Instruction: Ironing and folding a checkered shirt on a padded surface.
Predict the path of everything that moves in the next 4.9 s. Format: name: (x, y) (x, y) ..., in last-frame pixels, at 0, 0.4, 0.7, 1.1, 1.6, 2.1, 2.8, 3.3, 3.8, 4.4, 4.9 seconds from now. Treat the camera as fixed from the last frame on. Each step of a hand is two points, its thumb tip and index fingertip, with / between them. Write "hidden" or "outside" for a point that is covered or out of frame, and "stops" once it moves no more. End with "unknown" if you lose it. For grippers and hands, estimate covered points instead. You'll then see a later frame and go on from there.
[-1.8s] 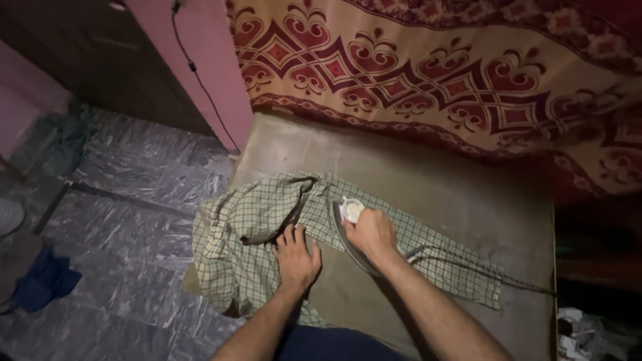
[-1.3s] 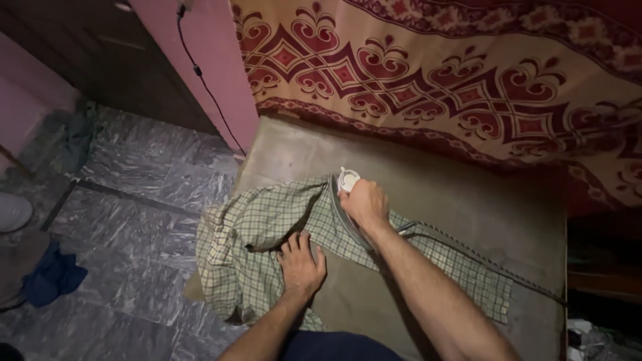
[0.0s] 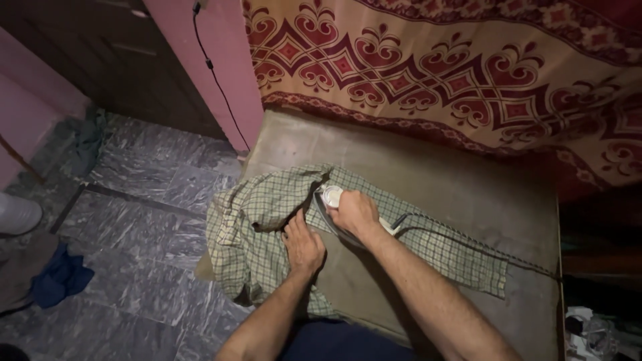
white clothes iron: (351, 217) (363, 235) (380, 236) (362, 229) (350, 226) (382, 237) (415, 253) (429, 255) (454, 256) (474, 268) (497, 258)
left hand: (315, 233)/(299, 209) (311, 233)/(298, 208) (310, 232)/(298, 209) (308, 232)/(297, 209) (307, 232)/(296, 208) (305, 234)/(297, 213) (332, 243)/(334, 217) stops
right hand: (329, 211)/(343, 207) (339, 235)/(352, 227) (356, 233)/(368, 226) (339, 230)/(351, 222) (327, 232)/(339, 223) (357, 236)/(369, 230) (388, 248)/(405, 239) (406, 246)/(422, 239) (434, 241)/(451, 240) (462, 245)/(481, 252) (487, 232)/(507, 241)

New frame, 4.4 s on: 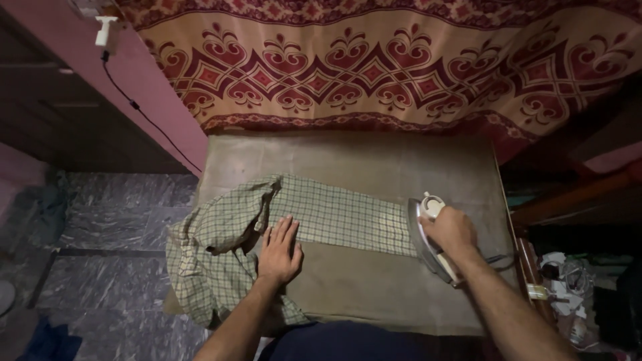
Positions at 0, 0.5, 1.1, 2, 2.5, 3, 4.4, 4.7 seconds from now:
white clothes iron: (436, 239) (457, 224) (446, 251) (437, 245) (415, 259) (403, 237) (440, 194) (448, 179)
right hand: (420, 220)/(440, 222) (441, 202)/(462, 205) (430, 232)/(449, 237) (420, 223)/(440, 226) (394, 242)/(415, 244) (386, 218)/(404, 219) (423, 181)/(444, 182) (430, 167)/(448, 167)

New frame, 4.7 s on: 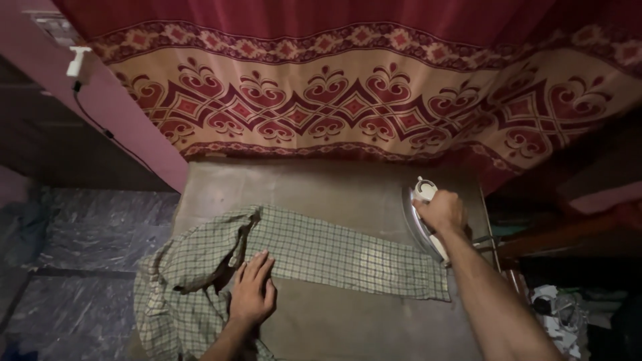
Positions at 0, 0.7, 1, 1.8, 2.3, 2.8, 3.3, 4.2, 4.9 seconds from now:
white clothes iron: (429, 221) (442, 213) (452, 217) (492, 266) (492, 277) (488, 269) stops
green checkered shirt: (251, 257) (251, 257) (251, 257) (251, 257) (251, 257) (251, 257) (228, 275) (209, 264) (241, 147)
left hand: (269, 281)/(270, 259) (267, 284)/(269, 261) (267, 286)/(270, 262) (266, 286)/(269, 264) (265, 284)/(267, 261) (271, 286)/(270, 260) (215, 268)/(203, 241) (155, 165)/(169, 168) (82, 65)/(102, 53)
right hand: (413, 203)/(432, 203) (427, 195)/(448, 199) (442, 201)/(463, 209) (491, 265)/(506, 269) (485, 280)/(502, 286) (380, 298)/(396, 287) (310, 301)/(315, 277) (249, 243)/(252, 227) (309, 172)/(312, 156)

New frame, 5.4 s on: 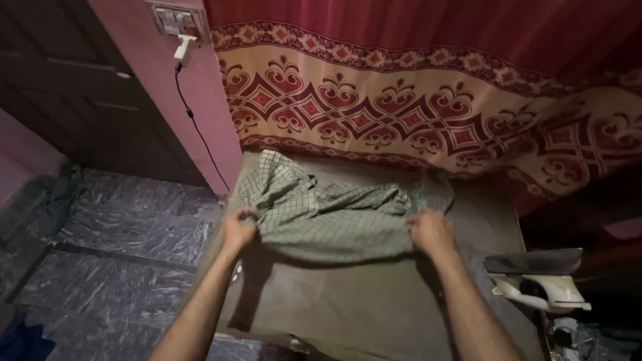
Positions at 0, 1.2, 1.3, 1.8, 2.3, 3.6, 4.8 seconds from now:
green checkered shirt: (331, 216) (337, 231) (337, 233) (339, 226) (330, 214) (382, 129) (355, 204)
left hand: (253, 218)/(254, 212) (333, 273)/(345, 240) (329, 274)/(339, 263) (284, 206)/(290, 194) (247, 179)/(251, 183) (289, 21)/(299, 7) (324, 215)/(327, 210)
right hand: (411, 228)/(410, 222) (367, 286)/(372, 285) (360, 297)/(366, 287) (406, 290)/(404, 272) (452, 245)/(448, 224) (560, 157)/(570, 132) (420, 270)/(421, 252)

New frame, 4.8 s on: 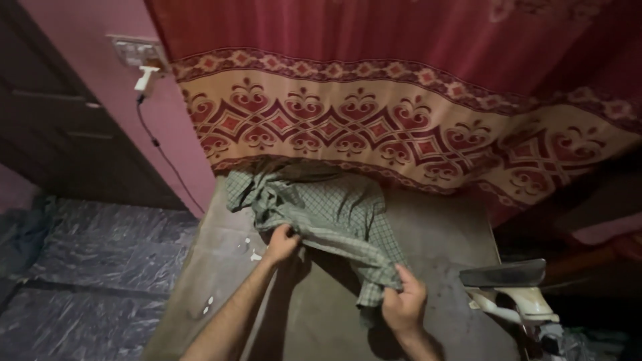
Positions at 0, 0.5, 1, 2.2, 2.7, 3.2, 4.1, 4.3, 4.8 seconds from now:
green checkered shirt: (326, 223) (320, 228) (313, 254) (305, 225) (307, 226) (309, 173) (306, 254) (306, 251) (287, 246)
left hand: (299, 235)/(303, 229) (278, 227)/(276, 211) (247, 239)/(249, 236) (288, 290)/(253, 267) (257, 259)/(261, 263) (191, 192)/(198, 186) (227, 343)/(215, 347) (256, 314)/(248, 287) (321, 258)/(323, 266)
right hand: (389, 284)/(389, 266) (400, 287)/(397, 275) (349, 300)/(353, 288) (407, 252)/(405, 249) (405, 235)/(401, 232) (431, 165)/(428, 159) (404, 285)/(400, 282) (399, 278)/(395, 275) (375, 253)/(369, 241)

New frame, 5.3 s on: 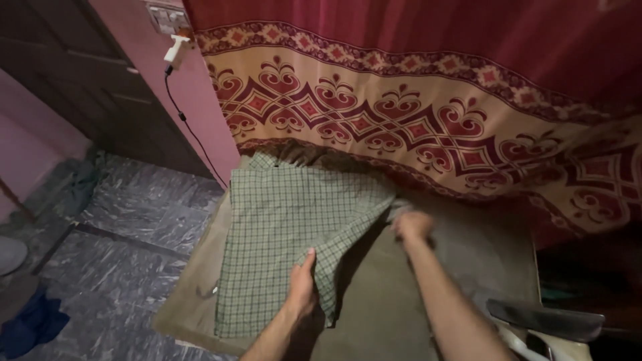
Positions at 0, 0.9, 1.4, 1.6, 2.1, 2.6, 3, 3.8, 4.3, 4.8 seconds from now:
green checkered shirt: (296, 236) (319, 243) (315, 240) stops
left hand: (309, 251)/(319, 250) (355, 315)/(362, 300) (278, 284)/(262, 258) (276, 290)/(260, 264) (255, 295)/(240, 266) (260, 306)/(257, 286) (271, 283)/(266, 255) (266, 247)/(258, 220) (297, 240)/(291, 217) (255, 240)/(242, 220)
right hand: (395, 217)/(392, 223) (424, 286)/(429, 284) (339, 287)/(344, 265) (330, 301)/(338, 270) (391, 285)/(412, 269) (334, 284)/(349, 261) (308, 290)/(324, 261) (321, 268)/(335, 242) (311, 255)/(319, 226) (382, 240)/(397, 218)

